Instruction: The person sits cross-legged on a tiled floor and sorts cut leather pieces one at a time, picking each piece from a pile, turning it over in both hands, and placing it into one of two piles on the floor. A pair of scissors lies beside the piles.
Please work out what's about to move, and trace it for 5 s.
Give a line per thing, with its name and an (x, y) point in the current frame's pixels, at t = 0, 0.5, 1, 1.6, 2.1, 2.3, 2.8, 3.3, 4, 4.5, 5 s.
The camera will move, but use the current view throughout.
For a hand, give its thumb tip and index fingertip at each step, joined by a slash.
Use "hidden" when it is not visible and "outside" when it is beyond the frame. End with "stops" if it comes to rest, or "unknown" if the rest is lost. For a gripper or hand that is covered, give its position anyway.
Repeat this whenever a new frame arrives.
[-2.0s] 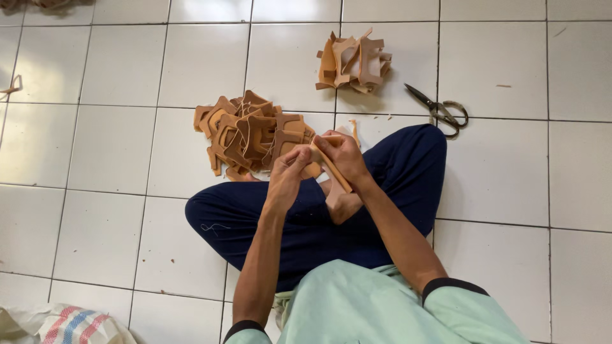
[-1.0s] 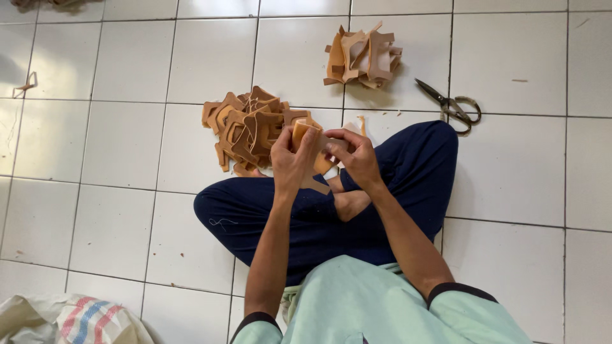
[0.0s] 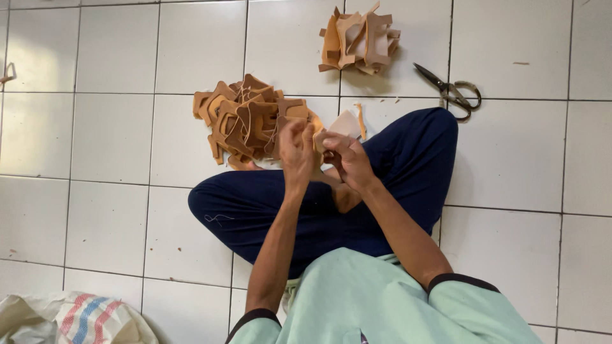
orange and tan leather piece: (318, 145) (292, 120) (280, 33) (279, 39) (279, 22) (300, 22) (316, 38) stops
orange and tan leather piece: hidden hidden (290, 136) (290, 136) (290, 136) (290, 136) (290, 136) (310, 135) (334, 156) (306, 115) (300, 153)
left hand: (308, 128)/(303, 124) (275, 101)/(276, 94) (244, 116)/(249, 112) (260, 118)/(265, 116) (262, 116)/(266, 114) (262, 117)/(266, 115) (267, 115)/(264, 112) (291, 118)/(285, 102) (298, 142)/(307, 134) (282, 140)/(257, 132) (286, 132)/(290, 139)
right hand: (330, 143)/(322, 139) (295, 139)/(299, 129) (276, 40)/(284, 43) (271, 69)/(276, 48) (283, 39)/(280, 28) (289, 42)/(285, 20) (279, 63)/(284, 41) (300, 132)/(308, 109) (310, 128)/(306, 129) (310, 122)/(308, 117) (307, 142)/(301, 136)

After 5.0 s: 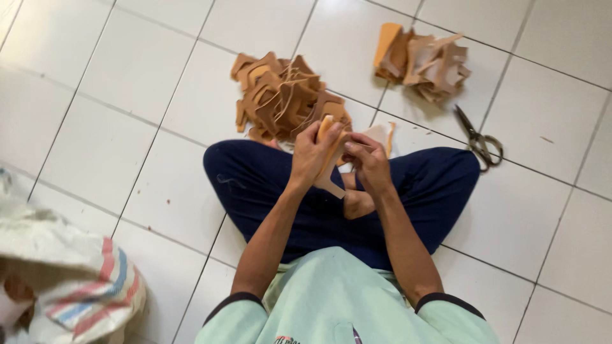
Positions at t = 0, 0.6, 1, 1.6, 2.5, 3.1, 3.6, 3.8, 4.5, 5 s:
orange and tan leather piece: (328, 153) (353, 142) (350, 130) (411, 46) (423, 53) stops
orange and tan leather piece: hidden hidden hidden (324, 127) (355, 143) (360, 155) (366, 111) (355, 130) (355, 148) (362, 149)
left hand: (337, 126)/(337, 135) (359, 124)/(355, 109) (343, 103)/(343, 94) (306, 112)/(306, 108) (357, 121)/(356, 107) (345, 128)/(355, 127) (350, 120)/(326, 96) (375, 127)/(367, 118) (369, 111)/(371, 122) (374, 113)/(370, 115)
right hand: (350, 144)/(344, 136) (364, 137)/(361, 126) (345, 161)/(352, 138) (403, 50)/(404, 58) (356, 126)/(363, 113) (364, 117)/(356, 119) (380, 121)/(383, 111) (367, 138)/(367, 126) (376, 137)/(366, 128) (373, 139)/(364, 132)

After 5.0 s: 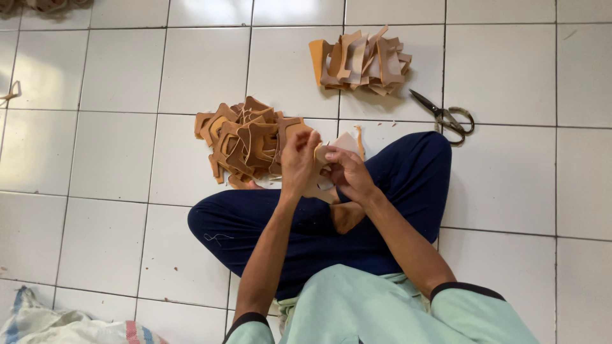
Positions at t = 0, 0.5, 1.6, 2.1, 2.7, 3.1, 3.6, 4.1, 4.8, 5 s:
orange and tan leather piece: (321, 167) (327, 148) (361, 58) stops
orange and tan leather piece: hidden (289, 134) (295, 124) (323, 132) (327, 140) (317, 124) (320, 157) (323, 164) (324, 149) (328, 116)
left hand: (316, 133)/(316, 135) (311, 126)/(315, 121) (287, 115)/(280, 99) (309, 138)/(309, 131) (310, 141)/(319, 134) (292, 148)/(297, 144) (326, 126)/(324, 132) (325, 130)/(324, 144) (303, 130)/(302, 117) (291, 137)/(275, 124)
right hand: (329, 155)/(319, 150) (323, 161)/(336, 138) (327, 117)/(339, 104) (319, 130)/(318, 129) (314, 124)/(315, 131) (335, 135)/(332, 127) (336, 144)/(331, 137) (334, 152)/(324, 147) (325, 162)/(327, 157) (328, 131)/(329, 135)

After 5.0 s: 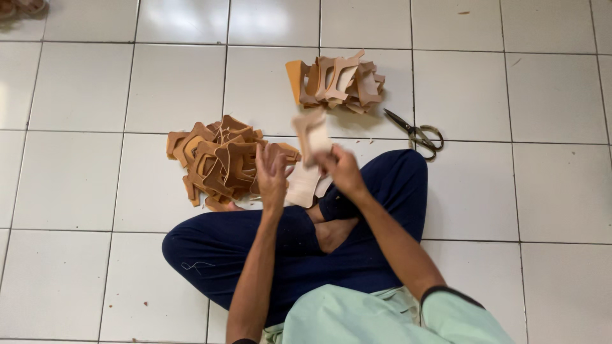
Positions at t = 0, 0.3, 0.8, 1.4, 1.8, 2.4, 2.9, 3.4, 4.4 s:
orange and tan leather piece: (314, 137) (320, 67) (320, 82) stops
orange and tan leather piece: hidden hidden (273, 162) (329, 197) (327, 194) (301, 176) (301, 192) (313, 179) (297, 153)
left hand: (278, 159)/(258, 146) (260, 172)/(259, 169) (273, 151)/(263, 133) (303, 181)/(310, 174) (294, 182)/(305, 176) (313, 174)/(300, 164) (304, 163)/(304, 174) (304, 170)/(302, 164) (293, 170)/(293, 166)
right hand: (315, 152)/(316, 156) (310, 75)/(314, 74) (320, 151)/(324, 140) (319, 172)/(315, 173) (314, 185)/(304, 167) (316, 172)/(314, 168) (315, 179)/(305, 176) (310, 178)/(305, 168) (310, 176)/(313, 168)

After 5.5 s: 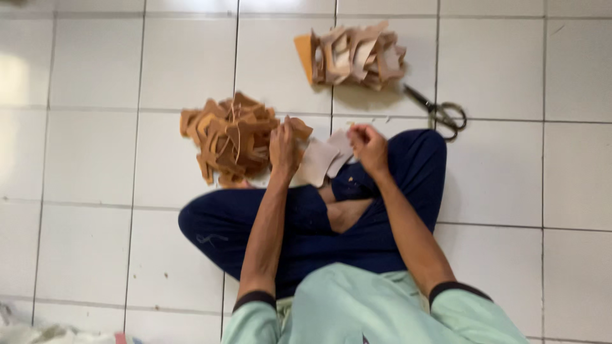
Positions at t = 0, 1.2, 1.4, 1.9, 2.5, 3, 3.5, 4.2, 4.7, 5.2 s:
orange and tan leather piece: (295, 137) (338, 165) (319, 134) (300, 153) (315, 168) (316, 151) (358, 40) (346, 55) stops
orange and tan leather piece: (317, 162) (317, 162) (317, 162) (317, 162) (317, 162) (317, 162) (317, 162) (332, 154) (351, 184) (351, 187)
left hand: (295, 137)/(287, 107) (298, 160)/(309, 154) (284, 157)/(288, 145) (309, 144)/(311, 151) (314, 150)/(311, 147) (299, 136)/(303, 128) (263, 137)/(266, 135) (329, 173)/(324, 160) (331, 171)/(319, 146) (330, 174)/(342, 173)
right hand: (345, 127)/(348, 123) (327, 145)/(315, 145) (342, 145)/(324, 141) (322, 167)/(320, 154) (327, 170)/(318, 165) (317, 168)/(324, 146) (334, 54)/(336, 60) (324, 164)/(329, 145) (349, 172)/(345, 172) (346, 162)/(343, 171)

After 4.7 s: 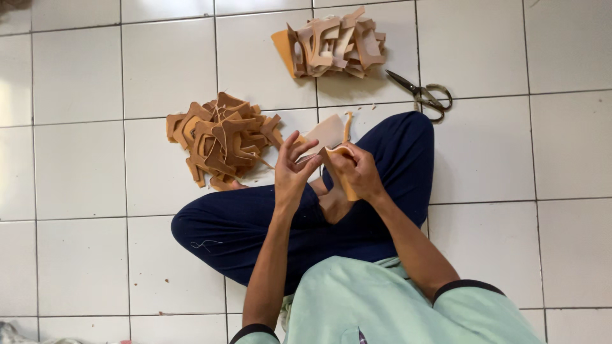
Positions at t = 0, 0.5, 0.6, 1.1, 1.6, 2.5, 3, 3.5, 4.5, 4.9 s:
orange and tan leather piece: (339, 170) (342, 173) (337, 172) (317, 134) (305, 165) (316, 152) (317, 121) (320, 31) (332, 41) (332, 41)
orange and tan leather piece: (326, 132) (326, 132) (326, 132) (326, 132) (326, 132) (326, 132) (326, 132) (326, 132) (331, 146) (302, 128)
left hand: (316, 157)/(303, 134) (315, 161)/(328, 159) (315, 161)/(329, 161) (286, 153)/(288, 144) (312, 144)/(312, 148) (297, 142)/(298, 134) (276, 144)/(270, 132) (265, 134)/(255, 131) (291, 141)/(304, 132) (264, 139)/(269, 130)
right hand: (335, 157)/(332, 158) (330, 147)/(329, 157) (324, 144)/(323, 155) (329, 145)/(322, 139) (321, 161)/(316, 153) (315, 159)/(325, 135) (316, 143)/(316, 142) (327, 41)/(349, 43) (300, 126)/(297, 133) (337, 115)/(308, 120)

